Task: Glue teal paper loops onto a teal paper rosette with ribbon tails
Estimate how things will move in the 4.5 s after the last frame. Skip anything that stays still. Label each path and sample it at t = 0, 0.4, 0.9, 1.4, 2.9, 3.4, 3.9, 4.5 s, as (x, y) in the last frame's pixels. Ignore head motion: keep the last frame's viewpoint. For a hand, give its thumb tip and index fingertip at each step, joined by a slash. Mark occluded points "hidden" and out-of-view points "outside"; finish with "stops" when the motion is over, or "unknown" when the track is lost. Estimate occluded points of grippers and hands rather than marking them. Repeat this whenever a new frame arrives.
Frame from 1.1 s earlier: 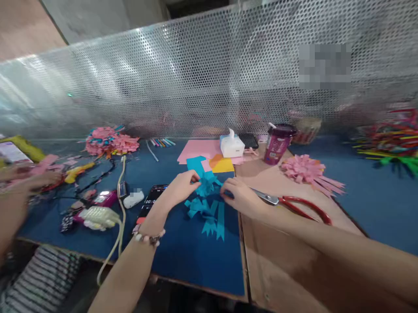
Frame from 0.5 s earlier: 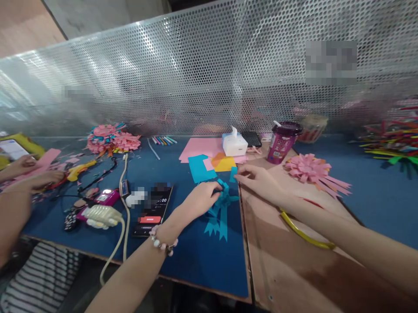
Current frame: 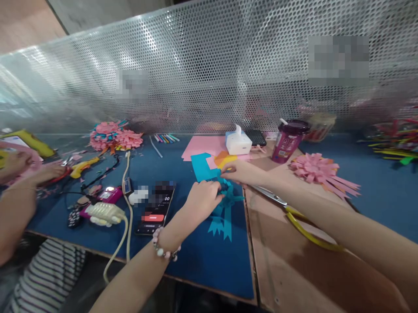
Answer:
teal paper rosette with ribbon tails: (225, 199) (226, 202) (225, 203) (225, 203) (226, 195) (229, 204) (227, 207) (226, 206)
teal paper loop: (225, 176) hidden hidden hidden hidden (226, 186) stops
teal paper loop: hidden hidden hidden hidden hidden hidden (206, 222) (198, 209)
left hand: (224, 195)/(220, 193) (222, 197)/(218, 196) (221, 195)/(219, 196) (215, 189)/(214, 189) (232, 243)/(228, 214) (245, 271)/(230, 217) (206, 219)/(204, 212) (251, 239)/(257, 222)
right hand: (222, 176)/(221, 176) (222, 184)/(222, 185) (223, 187)/(223, 187) (228, 181)/(232, 186) (240, 198)/(234, 197) (240, 209)/(235, 206) (247, 213)/(229, 205) (245, 191)/(242, 188)

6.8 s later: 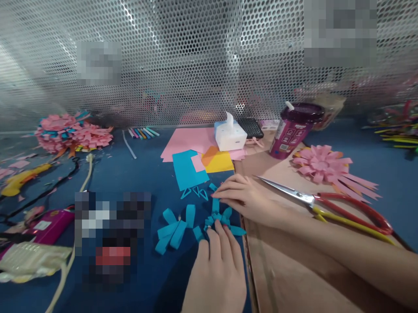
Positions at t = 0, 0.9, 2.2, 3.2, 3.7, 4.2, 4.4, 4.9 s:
teal paper loop: (190, 216) (190, 216) (190, 216) (191, 212) (207, 205) (205, 209) stops
left hand: (229, 252)/(229, 229) (229, 255)/(229, 230) (231, 249)/(229, 227) (273, 291)/(263, 295) (260, 271)/(258, 261) (252, 261)/(258, 241) (247, 253)/(256, 228) (243, 250)/(249, 233)
right hand: (222, 200)/(212, 198) (220, 195)/(210, 199) (220, 197)/(210, 198) (196, 203)/(183, 209) (207, 192)/(196, 204) (208, 197)/(196, 207) (220, 188)/(196, 199) (226, 194)/(207, 201)

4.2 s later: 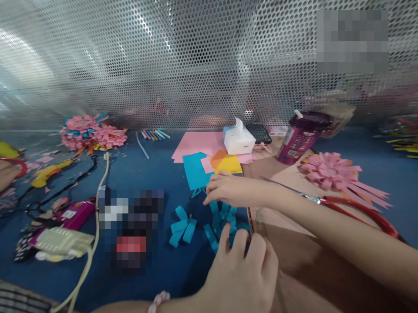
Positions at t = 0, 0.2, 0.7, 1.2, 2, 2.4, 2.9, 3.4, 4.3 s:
teal paper rosette with ribbon tails: (224, 225) (225, 224) (226, 223) (226, 224) (227, 224) (227, 236) (226, 234) stops
left hand: (261, 257)/(268, 239) (256, 249)/(265, 227) (252, 247)/(258, 232) (255, 249)/(261, 236) (255, 246)/(260, 235) (209, 195)/(219, 189) (208, 208)/(220, 203) (214, 210)/(220, 207) (211, 211)/(230, 193)
right hand: (218, 197)/(206, 206) (230, 189)/(207, 198) (236, 195)/(217, 200) (234, 195)/(213, 199) unknown

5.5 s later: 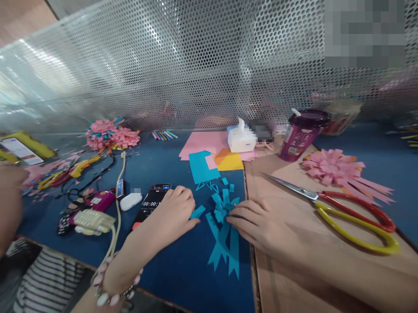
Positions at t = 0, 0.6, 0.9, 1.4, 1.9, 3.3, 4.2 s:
teal paper loop: (198, 212) (206, 208) (208, 209) (209, 208) hidden (211, 210) (211, 210)
left hand: (200, 222)/(191, 215) (202, 210)/(200, 207) (207, 211)/(204, 208) (211, 208)/(208, 201) (234, 193)/(235, 193) (230, 193)/(231, 200) (229, 194)/(233, 191)

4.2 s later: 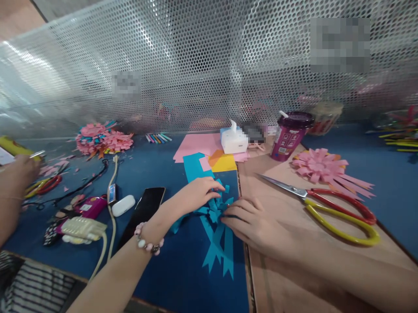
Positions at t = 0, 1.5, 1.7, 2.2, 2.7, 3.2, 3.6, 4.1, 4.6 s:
left hand: (222, 194)/(226, 192) (225, 195)/(226, 193) (225, 196)/(227, 192) (203, 214)/(201, 201) (201, 214)/(202, 207) (203, 213)/(204, 208) (204, 213)/(205, 209) (210, 214)/(206, 207) (208, 199)/(216, 198)
right hand: (230, 224)/(221, 222) (230, 224)/(221, 221) (230, 224)/(221, 222) (235, 217)/(227, 205) (229, 225)/(219, 221) stops

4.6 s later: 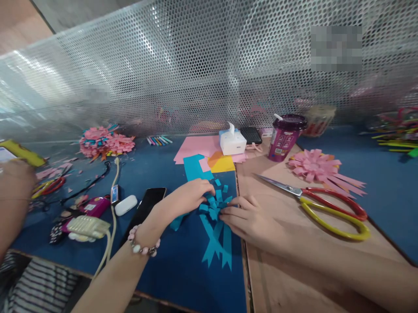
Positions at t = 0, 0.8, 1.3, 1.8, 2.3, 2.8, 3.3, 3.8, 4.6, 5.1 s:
teal paper loop: (176, 224) (176, 224) (176, 224) (176, 224) (176, 224) (176, 224) (176, 224) (175, 223) (204, 222) (207, 219)
left hand: (207, 198)/(215, 197) (218, 192)/(227, 191) (219, 194)/(227, 192) (213, 192)/(223, 188) (213, 194)/(224, 193) (212, 193)/(223, 188) (178, 210)/(179, 197) (176, 212)/(180, 205) (202, 227)/(206, 222) (206, 226)/(208, 220)

